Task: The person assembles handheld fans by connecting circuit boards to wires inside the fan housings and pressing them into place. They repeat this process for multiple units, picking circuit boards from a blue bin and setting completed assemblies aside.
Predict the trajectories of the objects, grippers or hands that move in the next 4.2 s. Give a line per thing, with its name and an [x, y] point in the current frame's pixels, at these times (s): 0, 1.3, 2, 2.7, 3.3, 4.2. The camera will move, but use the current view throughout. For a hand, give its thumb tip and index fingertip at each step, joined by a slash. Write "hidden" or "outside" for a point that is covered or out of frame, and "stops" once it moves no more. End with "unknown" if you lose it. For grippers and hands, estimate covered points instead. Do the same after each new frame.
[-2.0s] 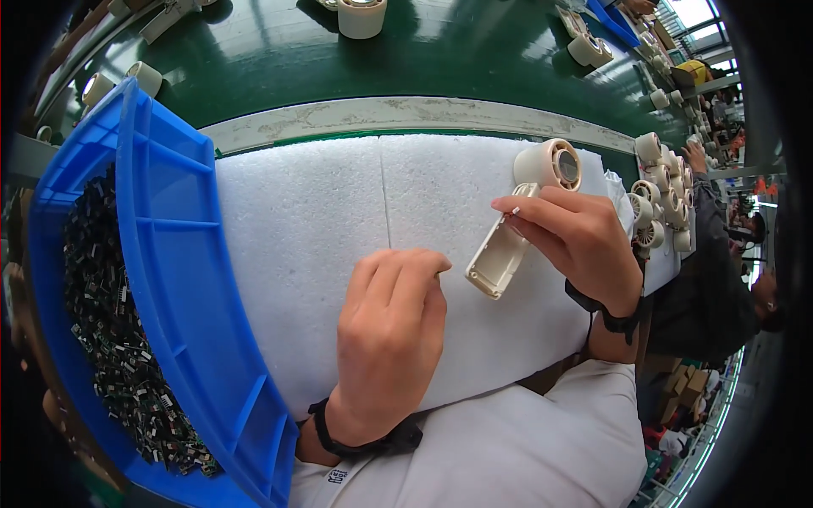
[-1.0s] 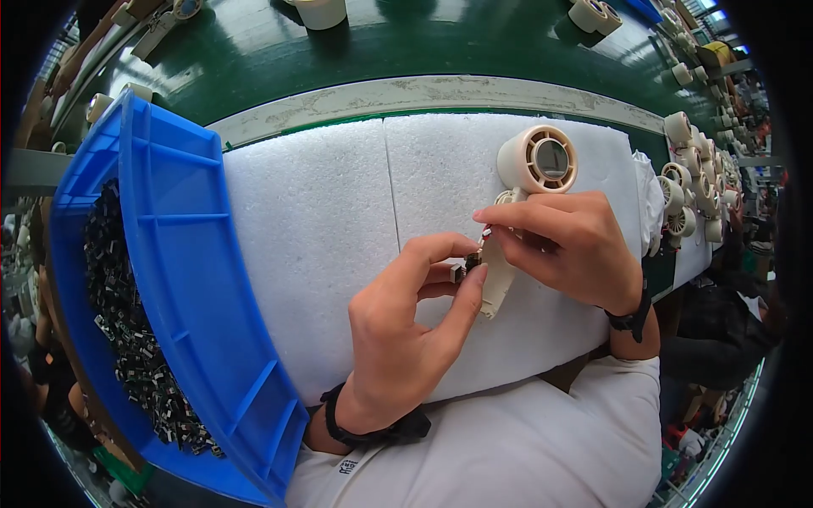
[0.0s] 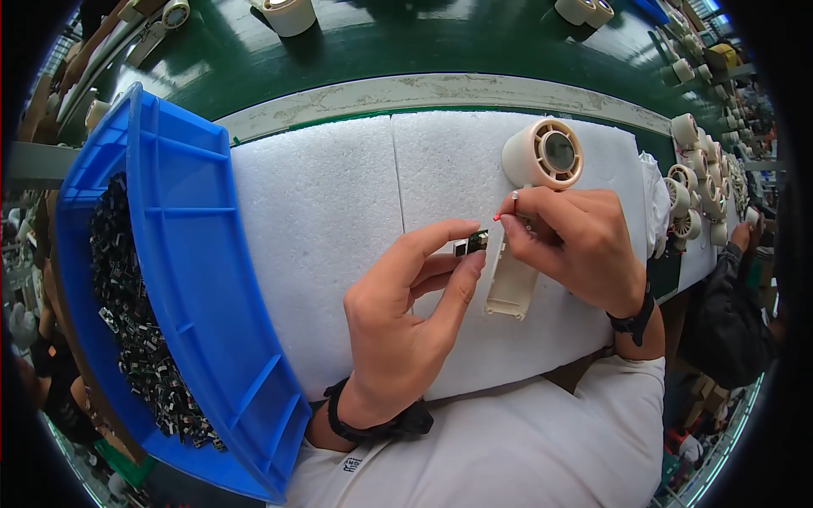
cream handheld fan housing: [528, 206] [535, 245] [525, 230] [523, 223] [520, 222] [526, 224]
small green circuit board: [471, 244] [512, 265] [503, 256] [498, 250] [503, 250] [512, 252]
left hand: [477, 268]/[473, 229] [483, 296]/[506, 251] [471, 284]/[493, 245] [482, 279]/[489, 233] [486, 276]/[494, 231] [479, 274]/[503, 241]
right hand: [513, 224]/[512, 215] [525, 277]/[529, 260] [517, 263]/[519, 245] [540, 245]/[516, 240] [535, 252]/[522, 237] [529, 256]/[517, 241]

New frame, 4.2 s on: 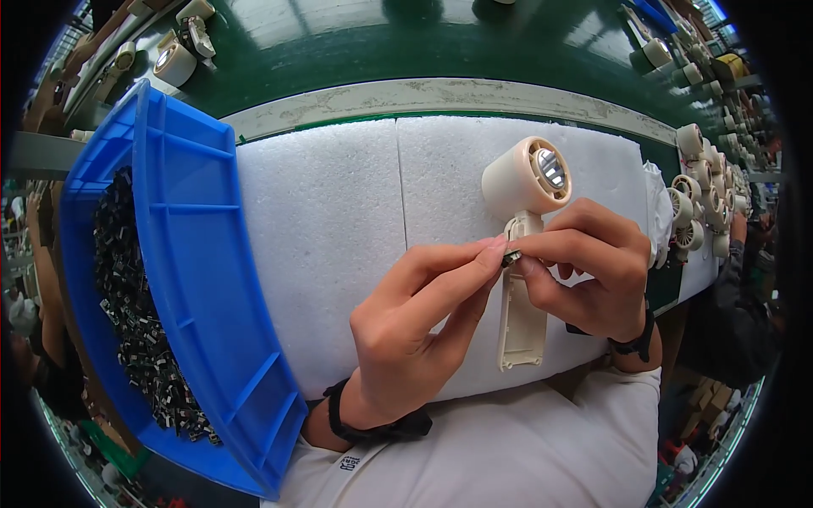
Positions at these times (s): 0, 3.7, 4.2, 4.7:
cream handheld fan housing: [525, 231] outside stops
right hand: [527, 262]/[516, 247] [524, 266]/[499, 228] [496, 250]/[483, 234] [493, 248]/[483, 233]

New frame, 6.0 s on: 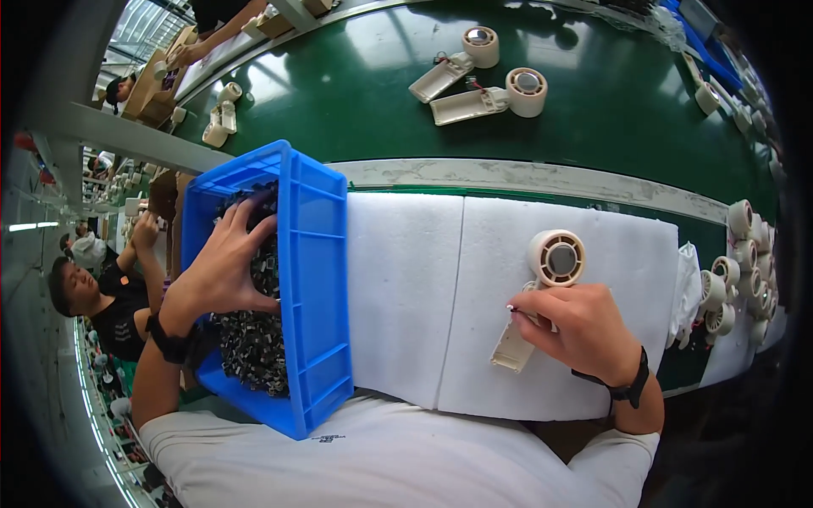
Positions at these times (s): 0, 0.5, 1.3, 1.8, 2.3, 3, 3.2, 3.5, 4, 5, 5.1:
cream handheld fan housing: [537, 298] [526, 294] [530, 293] [530, 296] [531, 295] [533, 292] [533, 293] [531, 294] [536, 294] [548, 285] [545, 286]
handful of green circuit boards: hidden hidden hidden hidden hidden hidden hidden [251, 263] [191, 259] [449, 259] [446, 264]
left hand: [278, 306]/[286, 209] [276, 298]/[284, 209] [283, 301]/[283, 239] [278, 299]/[283, 241] [283, 294]/[284, 241] [292, 293]/[287, 240] [289, 296]/[286, 241] [282, 289]/[277, 248] [219, 287]/[204, 268] [478, 283]/[475, 248] [483, 296]/[484, 252]
right hand: [521, 318]/[519, 309] [507, 314]/[510, 305] [510, 316]/[511, 307] [509, 320]/[510, 308] [511, 321]/[510, 310] [514, 318]/[513, 306] [513, 319]/[513, 307] [514, 319]/[511, 307] [519, 315]/[517, 307] [533, 301]/[533, 291] [532, 303]/[532, 293]

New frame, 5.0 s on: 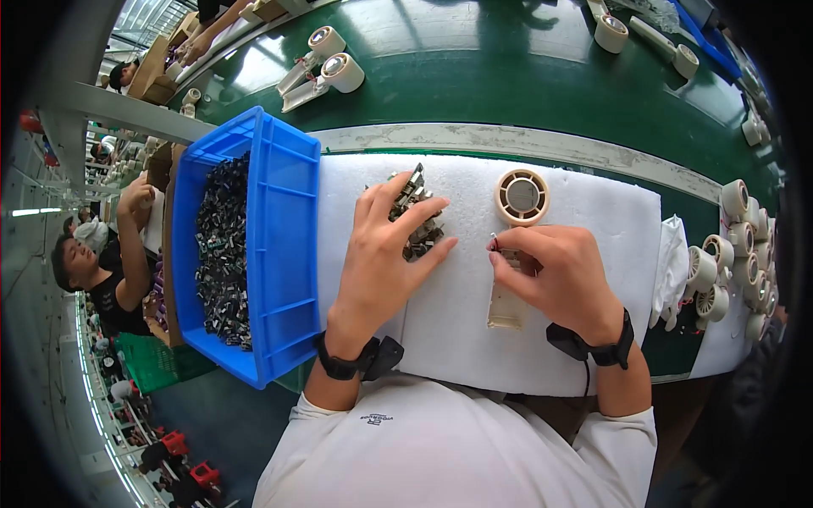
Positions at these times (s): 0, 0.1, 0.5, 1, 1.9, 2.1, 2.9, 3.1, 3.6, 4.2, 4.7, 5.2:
cream handheld fan housing: [514, 244] [512, 245] [513, 245] [513, 245] [514, 241] [515, 245] [517, 262] [520, 259] [512, 246] stops
small green circuit board: hidden hidden [401, 286] [387, 295] [476, 265] [454, 249] [478, 273] [484, 268] [474, 252] [474, 252] [476, 253] [484, 257]
left hand: [443, 241]/[438, 205] [447, 254]/[446, 208] [430, 281]/[423, 239] [405, 300]/[395, 282] [466, 289]/[476, 263] [462, 260]/[468, 228] [469, 290]/[485, 257] [467, 284]/[486, 257] [466, 273]/[475, 239] [468, 272]/[479, 240] [468, 272]/[479, 240] [470, 269]/[486, 247]
right hand: [498, 260]/[498, 250] [498, 262]/[497, 252] [498, 263]/[494, 251] [501, 264]/[499, 254] [503, 260]/[501, 249] [500, 264]/[498, 253] [499, 284]/[499, 274] [501, 279]/[499, 267] [502, 265]/[502, 251] [504, 276]/[505, 265] [505, 263]/[495, 250] [510, 265]/[496, 253]

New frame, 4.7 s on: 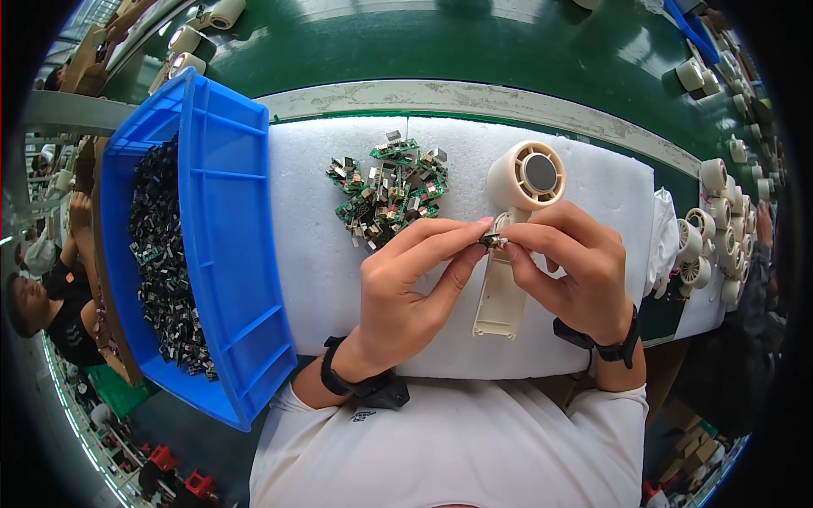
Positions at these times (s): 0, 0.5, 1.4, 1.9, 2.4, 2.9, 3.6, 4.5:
cream handheld fan housing: [514, 229] [516, 226] [509, 242] outside [384, 5] stops
small green circuit board: [492, 240] [502, 244] [503, 252] outside outside outside hidden hidden
cream handheld fan housing: hidden outside outside outside outside [621, 135] [514, 251] [520, 216]
small green circuit board: hidden hidden hidden hidden hidden [456, 245] [465, 269] [464, 278]
left hand: [471, 258]/[486, 221] [474, 255]/[500, 230] [489, 257]/[509, 227] [458, 264]/[467, 240] [468, 277]/[482, 258] [456, 274]/[469, 249] [460, 287]/[474, 248] [459, 296]/[476, 262]
right hand: [514, 245]/[506, 232] [520, 247]/[508, 237] [524, 203]/[528, 139] [528, 2]/outside outside [670, 81]/[630, 79] [516, 271]/[519, 229] [481, 233]/[486, 221]

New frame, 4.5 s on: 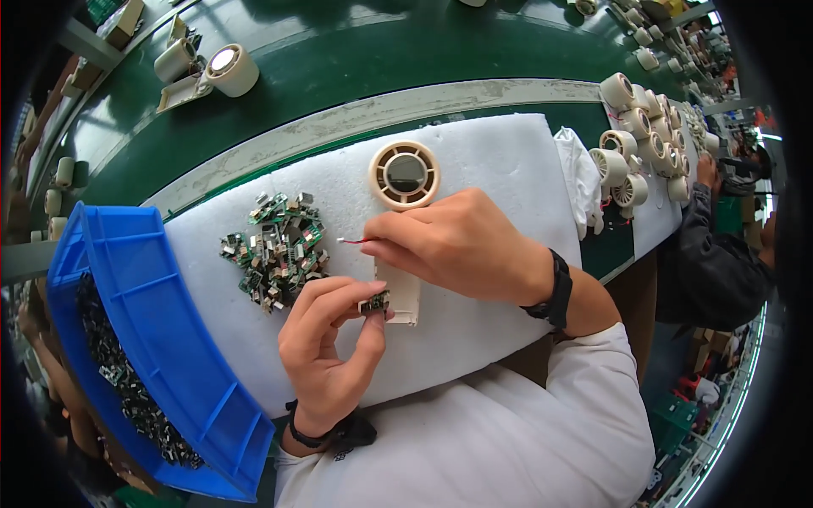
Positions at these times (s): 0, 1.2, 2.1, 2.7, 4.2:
cream handheld fan housing: [401, 226] [399, 243] [398, 244] [398, 243] [387, 270]
small green circuit board: [373, 304] [372, 289] [354, 276] [364, 274] [383, 281]
left hand: [379, 320]/[377, 286] [370, 308]/[366, 273] [355, 296]/[344, 260] [362, 294]/[353, 261] [367, 301]/[365, 275]
right hand: [376, 254]/[376, 241] [403, 276]/[392, 262] [398, 275]/[391, 260] [409, 275]/[387, 264] [401, 277]/[387, 271]

